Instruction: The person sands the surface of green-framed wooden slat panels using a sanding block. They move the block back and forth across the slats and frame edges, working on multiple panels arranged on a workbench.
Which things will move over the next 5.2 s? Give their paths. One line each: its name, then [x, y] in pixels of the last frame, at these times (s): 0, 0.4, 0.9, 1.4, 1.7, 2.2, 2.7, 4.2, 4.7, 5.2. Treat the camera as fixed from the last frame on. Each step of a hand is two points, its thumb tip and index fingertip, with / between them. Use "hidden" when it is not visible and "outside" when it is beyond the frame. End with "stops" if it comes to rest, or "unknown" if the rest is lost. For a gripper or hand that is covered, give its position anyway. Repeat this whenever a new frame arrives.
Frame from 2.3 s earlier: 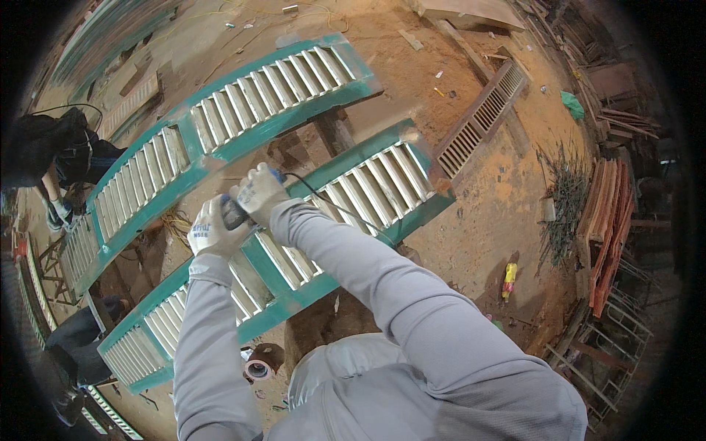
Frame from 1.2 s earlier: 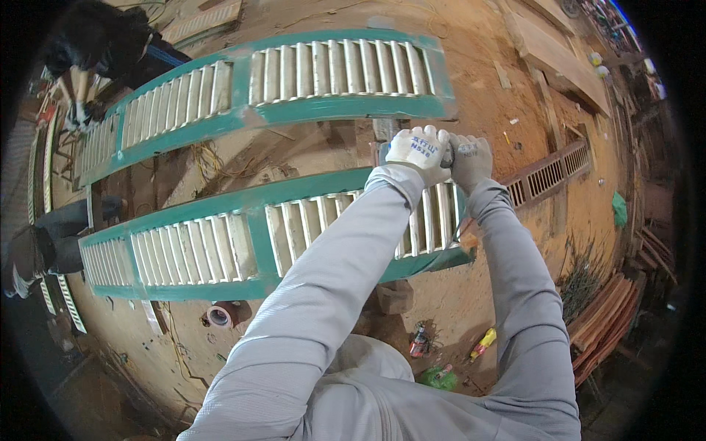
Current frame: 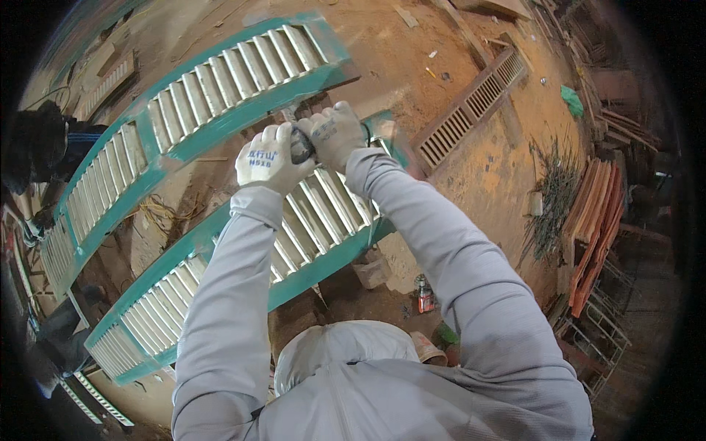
corded electric hand sander: [300, 146] [350, 120] [287, 152] [198, 212] [207, 201] [342, 117] [400, 121] [402, 126] [421, 189] [393, 116]
left hand: [308, 163]/[286, 127] [360, 134]/[336, 101] [297, 168]/[272, 134] [210, 224]/[183, 198] [218, 212]/[191, 186] [355, 131]/[332, 97] [407, 117]/[402, 97] [414, 90]/[405, 89] [472, 203]/[463, 200] [405, 79]/[392, 76]
right hand: [309, 136]/[306, 132] [355, 113]/[350, 107] [298, 140]/[293, 135] [207, 197]/[206, 191] [218, 188]/[215, 183] [352, 110]/[345, 105] [401, 125]/[404, 113] [394, 126]/[397, 113] [437, 232]/[441, 218] [388, 122]/[390, 111]

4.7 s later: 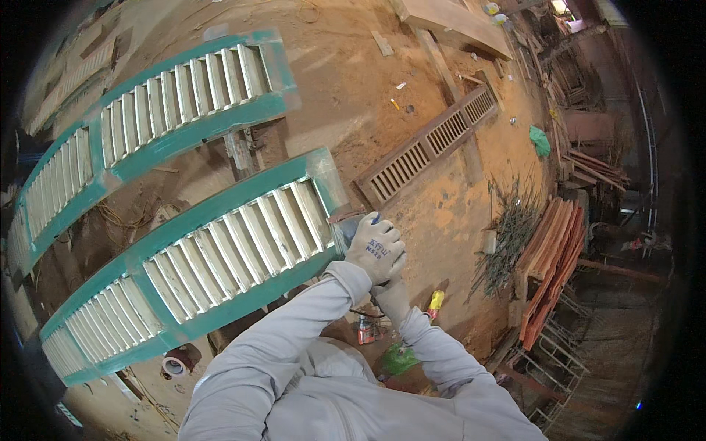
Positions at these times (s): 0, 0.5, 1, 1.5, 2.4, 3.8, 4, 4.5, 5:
corded electric hand sander: [353, 234] [330, 156] [336, 207] [310, 167] [318, 159] [292, 142] [311, 151] [346, 233] [320, 160]
left hand: [403, 256]/[395, 252] [347, 117]/[336, 113] [394, 216]/[384, 212] [363, 155]/[354, 152] [375, 145]/[366, 140] [298, 104]/[289, 98] [319, 106]/[313, 101] [396, 257]/[388, 250] [337, 123]/[332, 118]
right hand: [368, 278]/[374, 264] [324, 162]/[330, 149] [364, 247]/[370, 234] [343, 192]/[348, 178] [357, 179]/[365, 166] [305, 142]/[309, 131] [320, 146]/[325, 135] [365, 278]/[373, 266] [327, 166]/[336, 154]

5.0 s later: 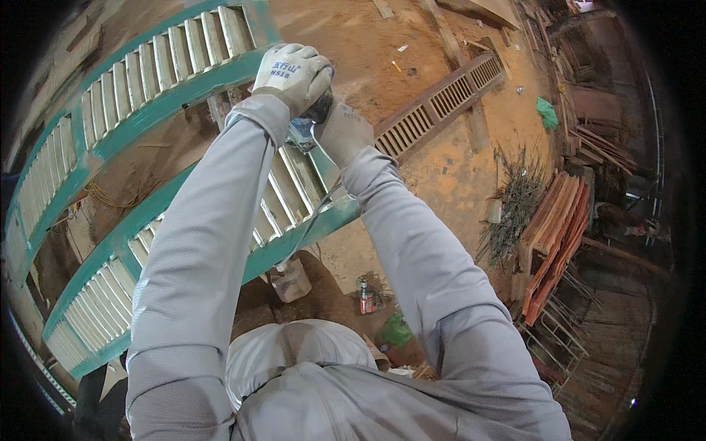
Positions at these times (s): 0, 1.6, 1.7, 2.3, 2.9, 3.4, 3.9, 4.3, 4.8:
corded electric hand sander: [311, 117] [369, 227] [371, 229] [372, 216] [371, 183] [342, 222] [288, 276] [200, 315] [287, 269]
left hand: [328, 75]/[323, 71] [384, 193]/[380, 184] [389, 201]/[385, 192] [393, 188]/[387, 177] [393, 159]/[386, 146] [396, 239]/[385, 206] [291, 296]/[271, 264] [208, 331]/[187, 310] [294, 285]/[276, 260]
right hand: [319, 124]/[330, 111] [353, 226]/[359, 209] [357, 232]/[363, 216] [356, 218]/[365, 203] [356, 196]/[368, 177] [397, 213]/[395, 202] [294, 261]/[289, 250] [208, 306]/[202, 295] [290, 263]/[287, 247]

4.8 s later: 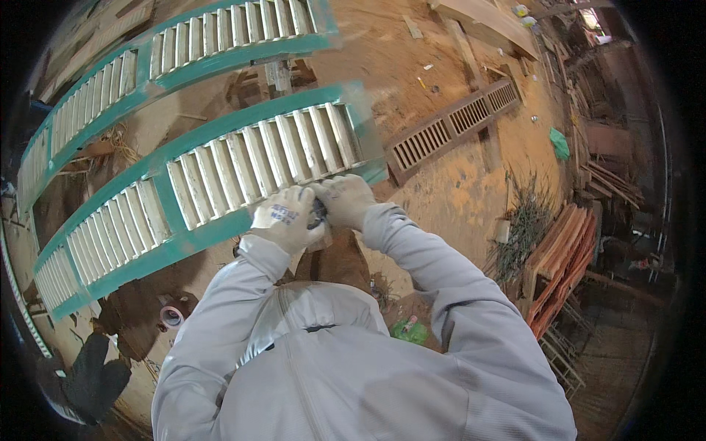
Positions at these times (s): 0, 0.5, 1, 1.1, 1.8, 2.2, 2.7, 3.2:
corded electric hand sander: [316, 209] [369, 177] [317, 214] [294, 225] [360, 188] [370, 182] [300, 219] [223, 248]
left hand: [320, 222]/[309, 195] [419, 185]/[406, 160] [323, 230]/[308, 196] [300, 238]/[286, 203] [398, 199]/[387, 169] [419, 186]/[405, 162] [309, 240]/[292, 205] [230, 264]/[216, 229]
right hand: [318, 206]/[317, 194] [411, 171]/[405, 158] [323, 205]/[321, 198] [302, 211]/[301, 206] [392, 183]/[389, 175] [413, 170]/[411, 164] [310, 216]/[309, 206] [236, 240]/[235, 232]

